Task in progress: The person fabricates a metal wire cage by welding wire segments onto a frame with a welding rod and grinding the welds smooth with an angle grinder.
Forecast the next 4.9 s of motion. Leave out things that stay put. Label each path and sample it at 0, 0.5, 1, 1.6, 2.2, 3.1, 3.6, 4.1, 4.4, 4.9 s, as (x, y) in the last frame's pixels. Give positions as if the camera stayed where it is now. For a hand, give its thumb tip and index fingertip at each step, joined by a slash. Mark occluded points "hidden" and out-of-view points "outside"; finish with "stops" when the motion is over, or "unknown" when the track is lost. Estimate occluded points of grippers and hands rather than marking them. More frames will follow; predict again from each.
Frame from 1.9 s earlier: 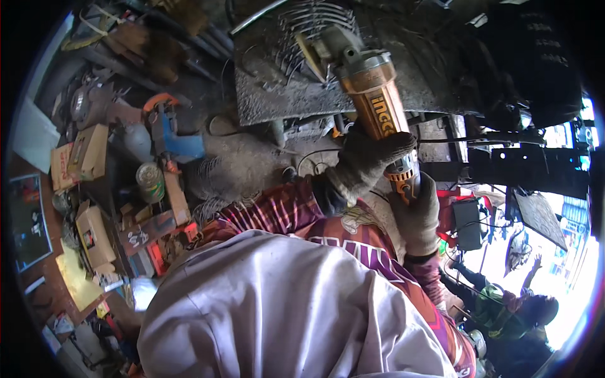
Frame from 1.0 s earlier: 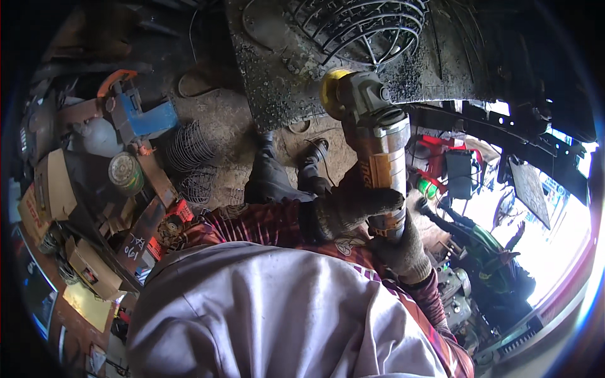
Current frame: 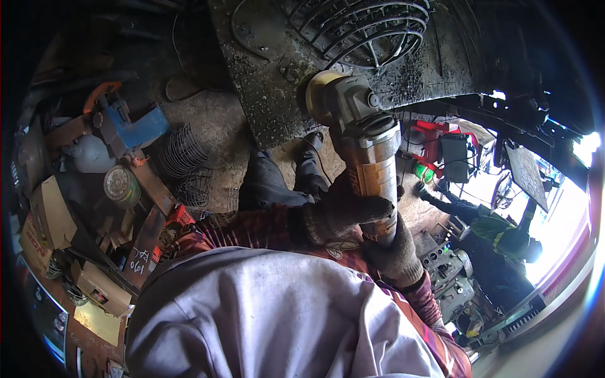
left hand: (388, 209)/(389, 162) (388, 209)/(386, 162) (384, 207)/(382, 159) (388, 210)/(386, 162) (385, 201)/(387, 162) (386, 199)/(388, 169) (383, 201)/(387, 170) (383, 199)/(389, 169) (385, 197)/(391, 171) (380, 204)/(381, 158)

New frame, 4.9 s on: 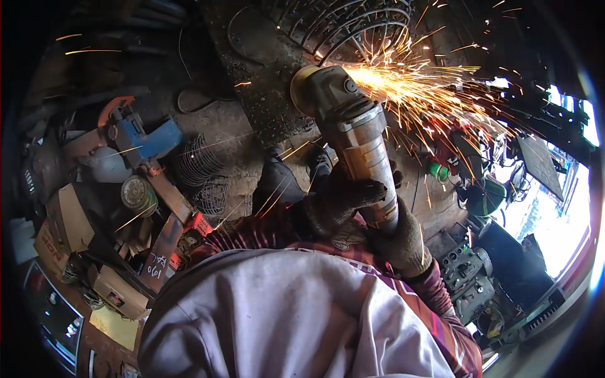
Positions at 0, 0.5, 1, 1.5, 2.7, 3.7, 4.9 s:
orange angle grinder: (357, 139) (360, 137) (399, 138) (437, 107) (452, 38) (460, 43) (460, 43)
left hand: (381, 194)/(382, 151) (380, 190)/(381, 149) (418, 198)/(412, 151) (448, 143)/(439, 111) (331, 108)/(312, 85) (287, 92)/(271, 72) (242, 48)/(196, 39)
right hand: (359, 227)/(375, 192) (361, 226)/(376, 193) (385, 224)/(407, 192) (402, 195)/(432, 164) (453, 90)/(448, 85) (400, 107)/(401, 88) (384, 92)/(383, 77)

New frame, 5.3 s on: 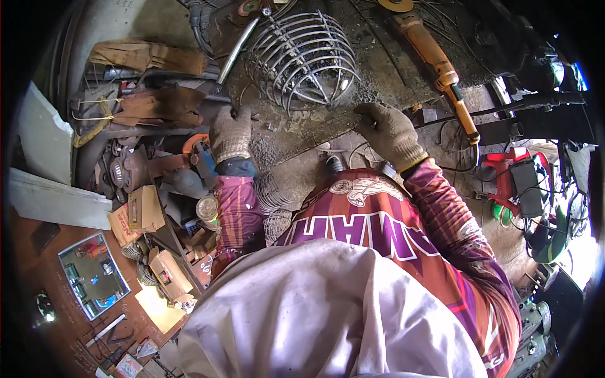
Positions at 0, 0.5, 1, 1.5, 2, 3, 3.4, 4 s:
curved wire segment: (241, 94) (241, 94) (241, 94) (239, 99) (237, 103) (233, 102) (228, 112) (218, 111)
left hand: (247, 107)/(235, 111) (240, 107)/(231, 106) (242, 109)/(233, 110) (242, 104)/(229, 101) (240, 109)/(228, 111) (231, 104)/(230, 107) (234, 105)/(235, 111) (231, 125)/(236, 124)

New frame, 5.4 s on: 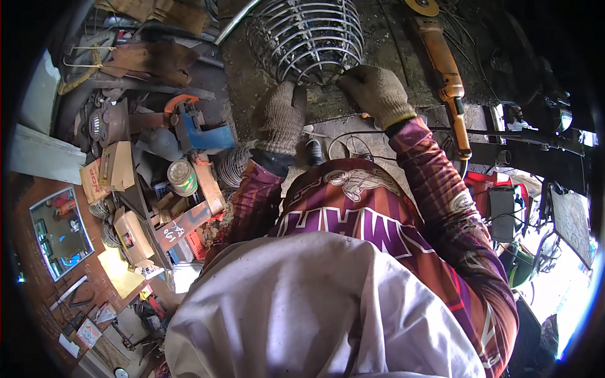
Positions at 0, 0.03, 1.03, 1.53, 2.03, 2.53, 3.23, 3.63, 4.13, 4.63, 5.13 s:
right hand: (344, 79)/(348, 78) (344, 79)/(348, 78) (346, 78)/(350, 75) (346, 77)/(349, 74) (346, 76)/(349, 73) (346, 75)/(349, 72) (346, 74)/(350, 71) (346, 73)/(350, 71) (347, 72)/(351, 70) (348, 73)/(350, 71) (359, 75)/(357, 68)

